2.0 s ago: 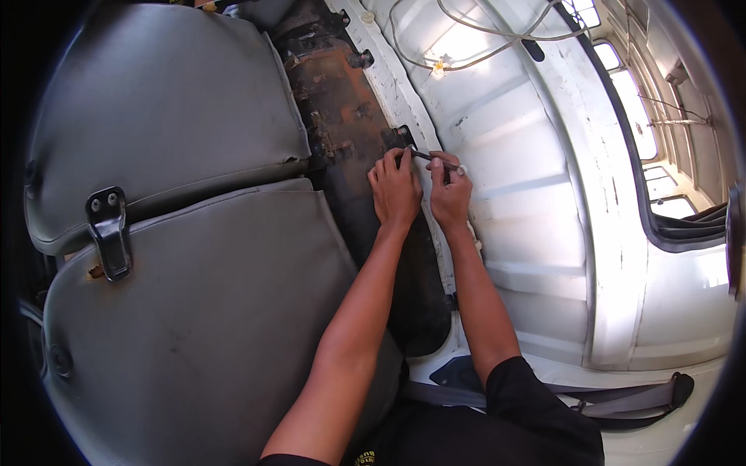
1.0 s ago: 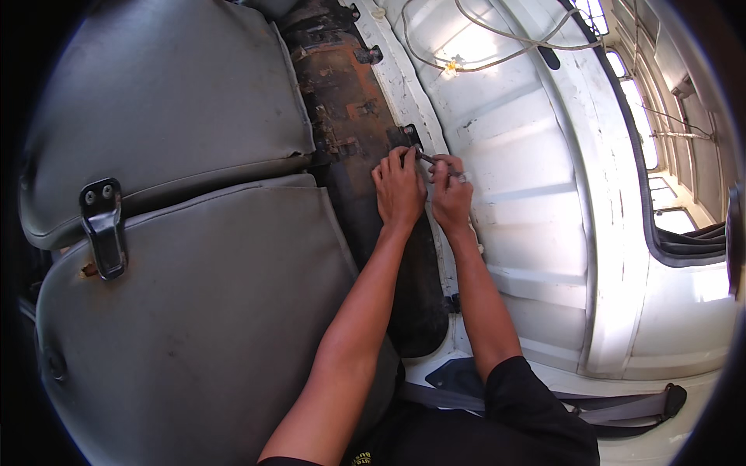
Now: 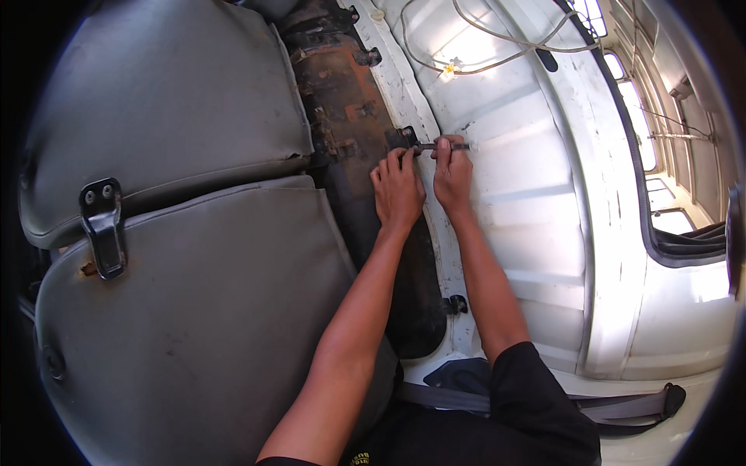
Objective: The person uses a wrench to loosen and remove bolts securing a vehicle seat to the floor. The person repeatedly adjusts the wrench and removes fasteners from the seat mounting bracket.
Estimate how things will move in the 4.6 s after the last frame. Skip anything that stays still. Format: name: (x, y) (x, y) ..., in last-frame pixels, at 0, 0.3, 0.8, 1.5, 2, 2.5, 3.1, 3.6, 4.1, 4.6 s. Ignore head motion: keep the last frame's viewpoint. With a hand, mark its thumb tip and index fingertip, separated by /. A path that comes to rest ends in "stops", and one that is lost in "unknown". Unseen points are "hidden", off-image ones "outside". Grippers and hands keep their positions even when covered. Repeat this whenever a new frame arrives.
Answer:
metal combination wrench: (442, 147) (435, 132) (425, 125) (453, 158) (433, 130) (427, 132) (425, 162) (426, 171) (407, 143) (402, 133)
left hand: (412, 173)/(410, 149) (413, 174)/(411, 150) (410, 172)/(409, 149) (410, 157)/(408, 147) (408, 162)/(410, 151) (407, 161)/(410, 149) (410, 161)/(414, 143) (417, 168)/(415, 151) (417, 141)/(406, 142) (417, 125)/(406, 136)
right hand: (440, 138)/(436, 143) (429, 125)/(430, 129) (415, 129)/(422, 135) (442, 150)/(440, 153) (425, 131)/(426, 131) (419, 136)/(425, 136) (415, 156)/(416, 147) (428, 174)/(426, 159) (430, 162)/(428, 155) (428, 163)/(427, 158)

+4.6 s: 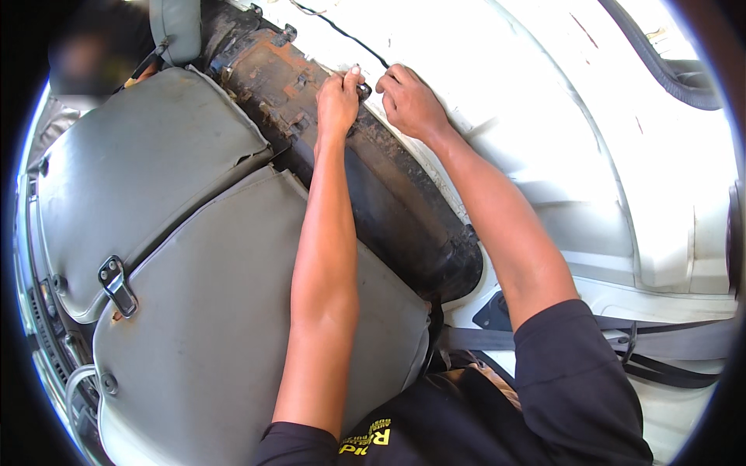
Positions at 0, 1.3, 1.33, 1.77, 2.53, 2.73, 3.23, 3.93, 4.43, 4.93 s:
metal combination wrench: (350, 79) (362, 77) (362, 79) (382, 94) (347, 73) (342, 66) (339, 64) (364, 77) (327, 74) (348, 77)
left hand: (356, 65)/(358, 80) (374, 84)/(365, 83) (374, 86)/(366, 85) (376, 96)/(374, 86) (356, 66)/(355, 78) (364, 67)/(357, 76) (359, 63)/(356, 75) (376, 84)/(369, 84) (345, 66)/(352, 78) (353, 61)/(358, 79)

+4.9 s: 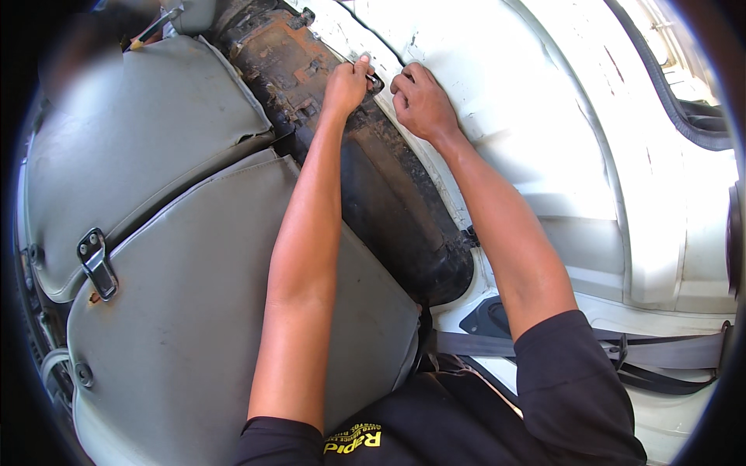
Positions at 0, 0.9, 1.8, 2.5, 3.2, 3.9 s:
metal combination wrench: (361, 71) (331, 53) (372, 64) (356, 57) (354, 56) (369, 51)
left hand: (369, 55)/(370, 75) (359, 51)/(364, 68) (380, 60)/(376, 65) (373, 57)/(369, 73) (376, 62)/(371, 69) (384, 61)/(377, 67)
right hand: (400, 92)/(400, 91) (401, 92)/(398, 91) (401, 92)/(399, 90) (399, 92)/(399, 91) (399, 93)/(398, 91) (403, 86)/(398, 74)

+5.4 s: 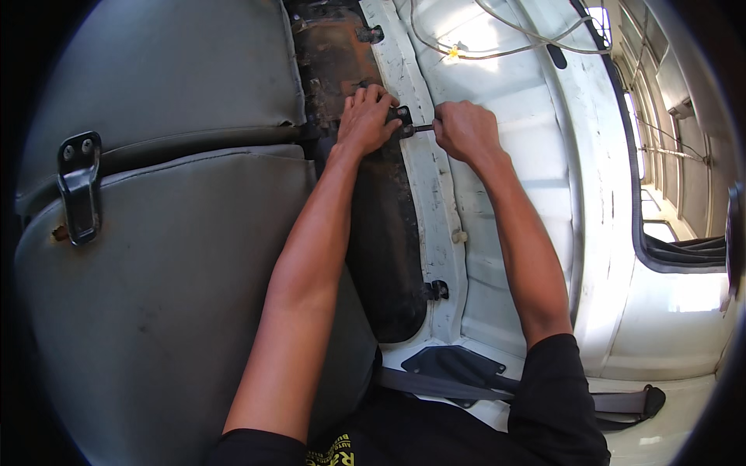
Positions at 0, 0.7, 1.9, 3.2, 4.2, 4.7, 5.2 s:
metal combination wrench: (434, 127) (424, 148) (427, 148) (425, 150) (420, 107) (429, 106) (418, 97)
right hand: (440, 123)/(447, 126) (430, 151)/(435, 154) (430, 156)/(433, 154) (429, 158)/(429, 150) (414, 101)/(414, 108) (421, 99)/(424, 104) (420, 51)/(421, 75)

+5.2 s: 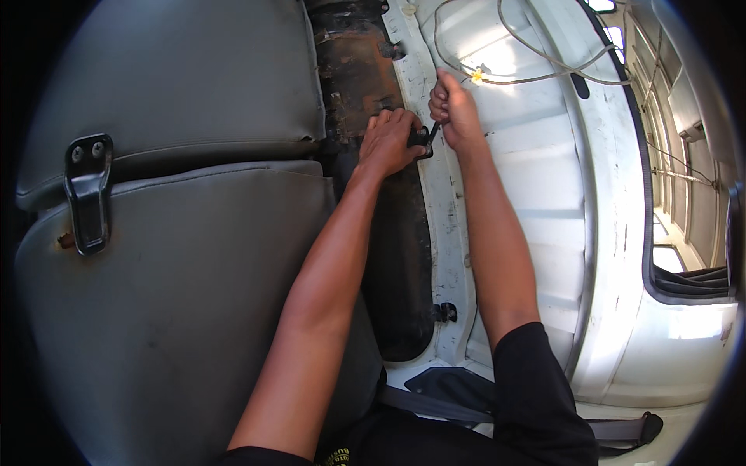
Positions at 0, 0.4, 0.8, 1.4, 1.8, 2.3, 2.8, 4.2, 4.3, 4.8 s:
metal combination wrench: (439, 119) (450, 165) (451, 148) (432, 118) (427, 119) (450, 165) (452, 164) (433, 177) (432, 179) (447, 155)
right hand: (444, 71)/(444, 96) (476, 148)/(469, 177) (477, 114)/(474, 143) (422, 71)/(431, 84) (418, 62)/(426, 83) (470, 149)/(466, 178) (491, 147)/(482, 174) (428, 178)/(435, 189) (426, 182)/(433, 192) (443, 151)/(453, 156)

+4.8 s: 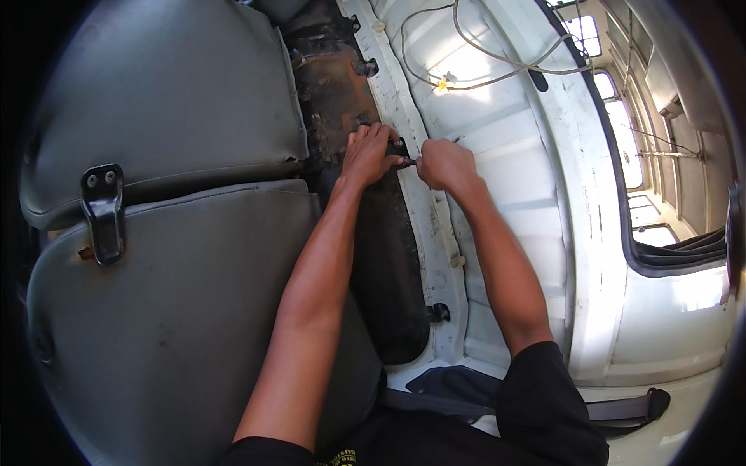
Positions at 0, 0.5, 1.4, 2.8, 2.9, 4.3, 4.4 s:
metal combination wrench: (424, 162) (419, 164) (423, 165) (405, 184) (403, 181) (414, 184) (412, 185)
right hand: (420, 159)/(430, 163) (417, 165)/(423, 174) (419, 163)/(425, 168) (402, 193)/(407, 159) (402, 192)/(407, 159) (413, 184)/(406, 159) (410, 183)/(404, 161)

